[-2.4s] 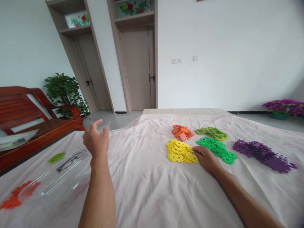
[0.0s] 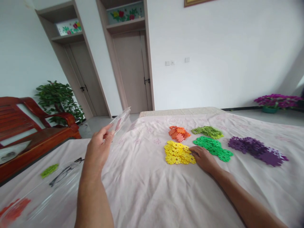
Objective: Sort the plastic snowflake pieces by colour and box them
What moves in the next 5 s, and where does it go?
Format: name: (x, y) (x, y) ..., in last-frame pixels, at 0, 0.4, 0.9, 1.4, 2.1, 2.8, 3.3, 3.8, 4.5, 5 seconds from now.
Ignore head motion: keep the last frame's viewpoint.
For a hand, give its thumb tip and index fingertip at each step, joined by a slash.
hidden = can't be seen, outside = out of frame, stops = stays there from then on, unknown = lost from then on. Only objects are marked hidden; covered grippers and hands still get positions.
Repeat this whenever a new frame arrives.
clear plastic hinged box: (119, 121) (143, 139) (154, 155) (149, 158) (157, 156) (157, 152) (152, 154) (151, 157) (153, 158) (156, 163)
bunch of yellow snowflake pieces: (179, 153) (179, 153) (179, 153) (179, 153) (179, 153) (179, 153) (179, 153) (179, 153) (179, 153) (175, 143)
left hand: (115, 131)/(114, 126) (144, 140)/(145, 135) (155, 151)/(154, 144) (145, 145)/(141, 141) (177, 168)/(166, 142) (160, 148)/(161, 143) (138, 135)/(140, 130) (139, 143)/(141, 141) (144, 141)/(142, 137) (150, 145)/(152, 142)
right hand: (193, 154)/(188, 151) (194, 153)/(188, 151) (194, 154)/(188, 152) (193, 151)/(188, 149) (193, 153)/(189, 152) (194, 153)/(189, 154) (194, 154)/(189, 154) (194, 153)/(189, 153) (178, 145)/(176, 142) (175, 143)/(177, 144)

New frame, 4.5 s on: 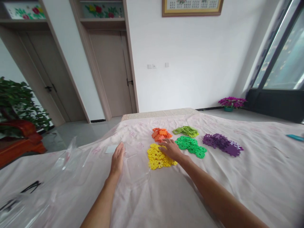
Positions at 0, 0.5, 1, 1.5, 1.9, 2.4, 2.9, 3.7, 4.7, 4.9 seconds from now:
clear plastic hinged box: (134, 165) (137, 170) (140, 172) (140, 172) (140, 172) (139, 171) (135, 168) (135, 168) (137, 165) (138, 165)
bunch of yellow snowflake pieces: (159, 155) (157, 145) (139, 171) (139, 171) (139, 171) (137, 171) (133, 168) (133, 169) (139, 166) (140, 166)
left hand: (124, 148)/(123, 142) (131, 151)/(133, 147) (131, 152)/(134, 148) (131, 152)/(134, 148) (131, 152)/(133, 148) (129, 152)/(132, 148) (122, 156)/(125, 149) (122, 156)/(125, 149) (123, 157)/(123, 151) (126, 150)/(127, 142)
right hand: (160, 147)/(159, 144) (157, 146)/(159, 146) (155, 151)/(155, 149) (155, 153)/(155, 151) (146, 152)/(147, 153) (153, 165)/(151, 159) (152, 169)/(150, 162) (154, 169)/(152, 164) (157, 160)/(149, 158) (168, 147)/(163, 143)

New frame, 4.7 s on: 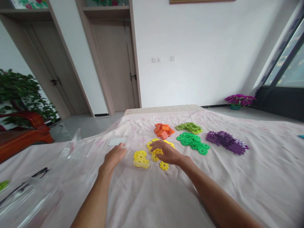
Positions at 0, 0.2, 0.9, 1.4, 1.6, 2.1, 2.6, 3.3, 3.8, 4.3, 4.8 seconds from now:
left hand: (125, 150)/(126, 144) (129, 144)/(130, 136) (130, 147)/(134, 142) stops
right hand: (159, 154)/(151, 152) (171, 143)/(166, 138) (173, 149)/(169, 144) (171, 140)/(169, 139) (162, 141)/(159, 138) (166, 149)/(162, 146) (175, 157)/(168, 151) (156, 144)/(159, 143) (166, 150)/(158, 147) (163, 151)/(157, 152) (162, 145)/(160, 146)

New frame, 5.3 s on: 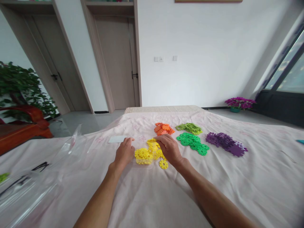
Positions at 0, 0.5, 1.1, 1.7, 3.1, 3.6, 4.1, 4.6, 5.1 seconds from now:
right hand: (157, 141)/(153, 140) (163, 152)/(158, 148) (160, 151)/(158, 152) (163, 137)/(160, 138) unknown

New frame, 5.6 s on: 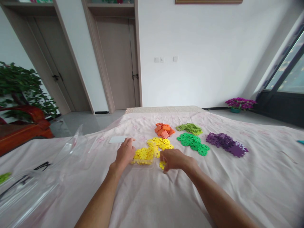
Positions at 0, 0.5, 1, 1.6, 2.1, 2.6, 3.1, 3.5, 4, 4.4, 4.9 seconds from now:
right hand: (165, 173)/(162, 162) (161, 156)/(159, 148) (161, 151)/(162, 149) (156, 144)/(156, 141) (167, 147)/(170, 145) (167, 151)/(169, 147) (167, 151)/(168, 147) (159, 146)/(159, 146) (164, 147)/(162, 142) (162, 147)/(165, 147) (163, 149)/(166, 146)

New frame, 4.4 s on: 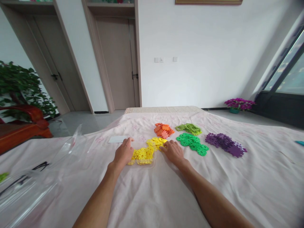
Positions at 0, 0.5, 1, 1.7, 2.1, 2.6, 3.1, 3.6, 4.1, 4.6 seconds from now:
right hand: (162, 147)/(165, 147) (163, 148)/(165, 146) (164, 148)/(164, 145) (153, 146)/(152, 142) (150, 148)/(149, 141) (162, 145)/(159, 139) (166, 146)/(164, 143) (166, 148)/(164, 142) (156, 145)/(154, 139) (160, 149)/(158, 144)

